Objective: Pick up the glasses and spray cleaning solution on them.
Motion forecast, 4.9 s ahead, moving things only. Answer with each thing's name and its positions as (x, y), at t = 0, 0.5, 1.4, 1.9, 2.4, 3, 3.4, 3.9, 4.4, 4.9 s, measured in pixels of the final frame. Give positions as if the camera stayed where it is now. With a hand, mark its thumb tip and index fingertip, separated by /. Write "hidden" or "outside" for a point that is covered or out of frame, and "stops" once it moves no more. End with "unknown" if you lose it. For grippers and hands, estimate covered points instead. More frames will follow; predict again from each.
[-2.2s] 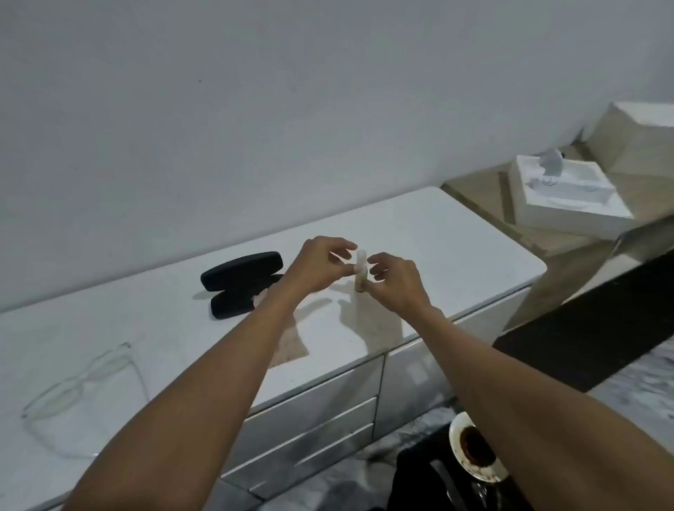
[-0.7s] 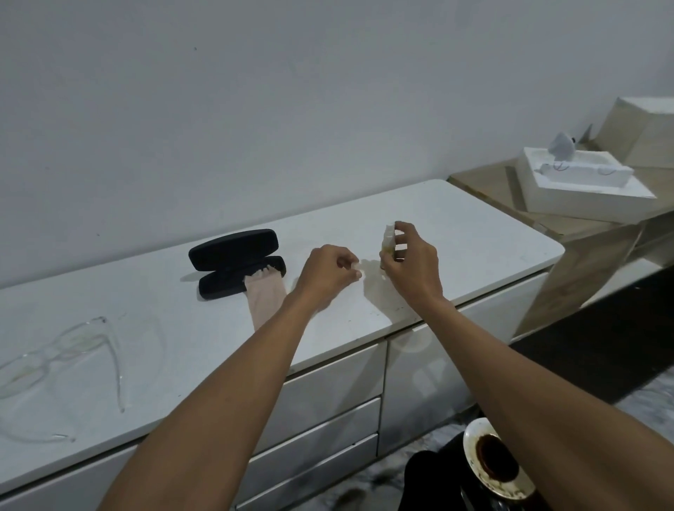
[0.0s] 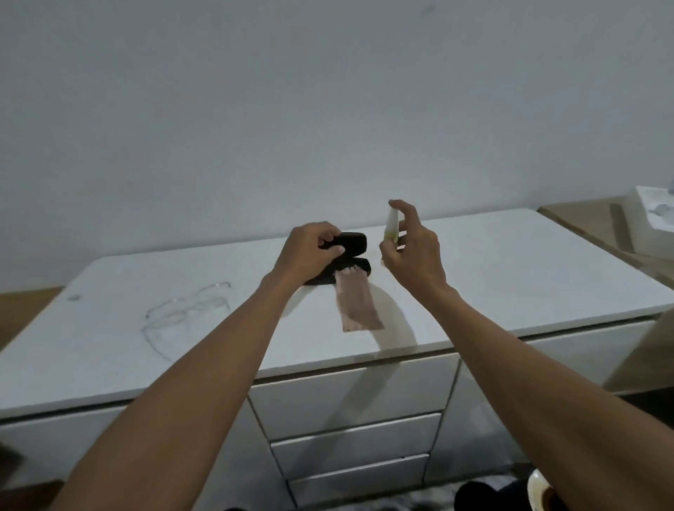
small spray bottle with green label: (391, 232) (249, 240) (257, 260) (248, 266) (229, 235) (223, 226) (224, 227) (186, 241) (180, 242) (214, 233)
clear-framed glasses: (190, 310) (190, 310) (180, 306) (186, 253) (197, 234) (196, 229) (191, 228) (172, 230) (167, 234) (177, 229)
left hand: (340, 251)/(338, 238) (127, 297)/(157, 283) (144, 309)/(147, 302) (139, 269)/(137, 260) (147, 247)/(145, 239) (144, 242)/(141, 234) (141, 244)/(137, 235) (135, 243)/(131, 235) (133, 242)/(130, 235) (127, 247)/(125, 237)
right hand: (391, 243)/(389, 205) (256, 254)/(240, 214) (255, 267)/(248, 231) (240, 266)/(234, 242) (228, 239)/(217, 213) (222, 227)/(214, 205) (224, 228)/(218, 213) (183, 245)/(164, 211) (174, 241)/(161, 212) (203, 230)/(205, 202)

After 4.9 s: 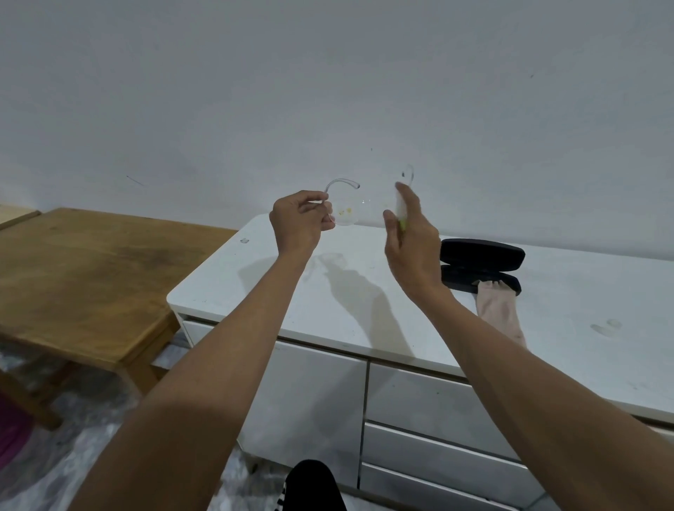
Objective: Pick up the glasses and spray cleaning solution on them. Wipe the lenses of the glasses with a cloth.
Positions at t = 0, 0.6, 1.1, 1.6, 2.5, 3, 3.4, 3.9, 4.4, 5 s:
small spray bottle with green label: (401, 215) (420, 221) (418, 222) (385, 222) (398, 231) (535, 255) outside outside outside outside
clear-framed glasses: (366, 204) (376, 197) (377, 196) (382, 191) (375, 194) (409, 222) (488, 246) (500, 251) (490, 252) (471, 256)
left hand: (325, 210)/(326, 202) (338, 200)/(335, 195) (339, 199)/(336, 193) (341, 195)/(338, 189) (335, 201)/(333, 195) (371, 227)/(372, 221) (443, 245)/(444, 240) (456, 249)/(456, 243) (441, 252)/(445, 245) (428, 257)/(430, 250)
right hand: (394, 210)/(402, 185) (419, 208)/(414, 196) (417, 209)/(413, 198) (383, 209)/(376, 197) (404, 224)/(394, 204) (526, 248)/(539, 242) (666, 326)/outside (650, 314)/outside (497, 343)/(492, 329) (497, 320)/(498, 334)

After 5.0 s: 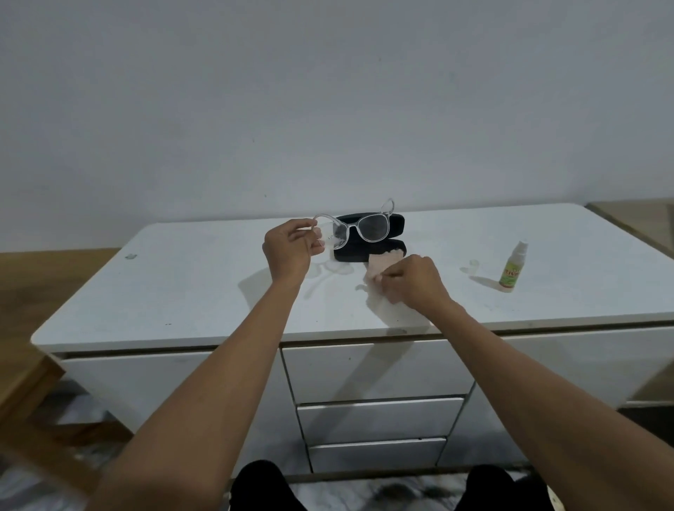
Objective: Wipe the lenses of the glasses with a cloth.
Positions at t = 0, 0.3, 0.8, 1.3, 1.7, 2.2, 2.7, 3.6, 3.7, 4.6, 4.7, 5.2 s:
clear-framed glasses: (352, 228) (333, 216) (333, 202) (312, 194) (312, 197) (305, 171) (313, 189) (315, 180) (313, 188) (315, 187) (311, 196) (301, 195)
pinkish-beige cleaning cloth: (381, 269) (375, 238) (350, 218) (335, 212) (336, 221) (327, 182) (339, 208) (333, 201) (335, 216) (322, 213) (323, 230) (341, 212)
left hand: (315, 235)/(316, 229) (294, 231)/(295, 223) (287, 216)/(292, 207) (267, 206)/(268, 199) (256, 212)/(265, 203) (262, 189)/(265, 185) (261, 195)/(267, 192) (268, 196)/(273, 189) (268, 197)/(270, 192) (268, 190)/(273, 189) (266, 194)/(269, 193) (258, 214)/(261, 214)
right hand: (384, 280)/(387, 292) (384, 222)/(379, 226) (363, 197)/(356, 179) (328, 187)/(330, 183) (341, 190)/(339, 186) (323, 165)/(321, 156) (343, 183)/(339, 174) (331, 176)/(331, 167) (333, 188)/(331, 181) (328, 192)/(330, 188) (328, 204)/(327, 201) (351, 196)/(348, 194)

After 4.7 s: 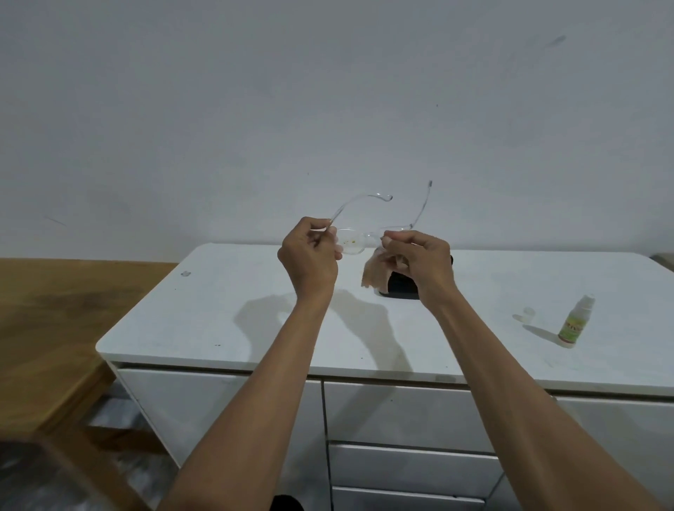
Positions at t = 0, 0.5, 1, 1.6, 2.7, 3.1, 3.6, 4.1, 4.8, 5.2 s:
clear-framed glasses: (370, 236) (359, 233) (380, 230) (380, 229) (385, 230) (385, 230) (390, 228) (381, 235) (395, 211) (403, 212)
pinkish-beige cleaning cloth: (377, 269) (397, 252) (362, 258) (361, 250) (368, 256) (368, 274) (364, 251) (360, 271) (380, 240) (383, 245)
left hand: (327, 231)/(330, 231) (317, 249)/(320, 249) (333, 245)/(338, 248) (336, 246)/(340, 246) (340, 244)/(342, 247) (343, 247)/(344, 249) (345, 249)/(351, 249) (340, 246)/(341, 246) (354, 232)/(359, 232) (362, 230)/(363, 231)
right hand: (385, 245)/(385, 242) (410, 239)/(407, 236) (356, 244)/(353, 241) (372, 240)/(379, 238) (382, 242)/(381, 244) (380, 250)/(380, 241) (375, 245)/(369, 236) (364, 256)/(363, 258) (374, 236)/(374, 230) (390, 231)/(388, 228)

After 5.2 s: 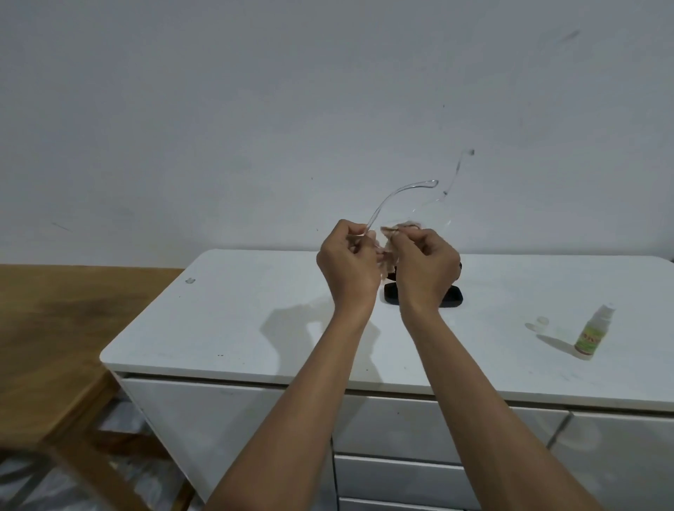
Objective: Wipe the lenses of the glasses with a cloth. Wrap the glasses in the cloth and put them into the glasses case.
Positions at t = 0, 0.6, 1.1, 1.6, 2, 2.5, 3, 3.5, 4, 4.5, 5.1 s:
clear-framed glasses: (409, 218) (392, 222) (392, 203) (379, 226) (340, 213) (302, 260) (288, 286) (276, 291) (301, 291) stops
pinkish-beige cleaning cloth: (388, 253) (372, 261) (371, 223) (362, 264) (358, 255) (392, 291) (398, 305) (386, 297) (403, 249) (455, 240) (455, 270)
left hand: (366, 237)/(366, 238) (349, 241)/(351, 238) (356, 230)/(358, 232) (339, 245)/(340, 245) (298, 236)/(302, 235) (264, 276)/(269, 281) (244, 296)/(252, 299) (238, 307)/(245, 305) (328, 256)/(323, 245) (444, 237)/(443, 237) (443, 221)/(429, 223)
right hand: (395, 238)/(393, 235) (371, 248)/(373, 252) (367, 231)/(369, 226) (364, 252)/(361, 254) (363, 255)/(361, 257) (397, 281)/(395, 274) (400, 291)/(399, 283) (392, 290)/(384, 287) (408, 243)/(403, 236) (450, 220)/(444, 226) (439, 228)/(456, 217)

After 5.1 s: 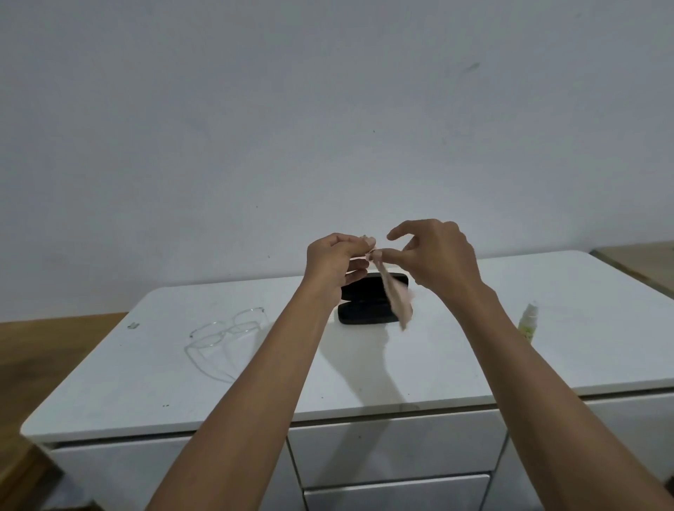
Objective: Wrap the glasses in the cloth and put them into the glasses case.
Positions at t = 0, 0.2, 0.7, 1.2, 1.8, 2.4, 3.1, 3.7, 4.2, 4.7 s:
pinkish-beige cleaning cloth: (393, 288) (355, 296) (372, 283) (362, 293) (354, 287) (370, 368) (367, 372) (368, 372) (351, 372) (351, 372)
left hand: (375, 242)/(364, 244) (375, 238)/(368, 245) (340, 275)/(341, 264) (326, 267)/(331, 267) (324, 264)/(328, 260) (350, 392)/(351, 389) (362, 370)/(349, 341) (359, 369)/(350, 330) (223, 338)/(246, 320) (201, 364)/(204, 350)
right hand: (373, 249)/(389, 237) (368, 253)/(374, 249) (397, 247)/(394, 245) (399, 260)/(395, 253) (391, 261)/(389, 257) (422, 378)/(403, 383) (378, 368)/(375, 337) (374, 376)/(374, 336) (319, 340)/(313, 328) (280, 340)/(267, 328)

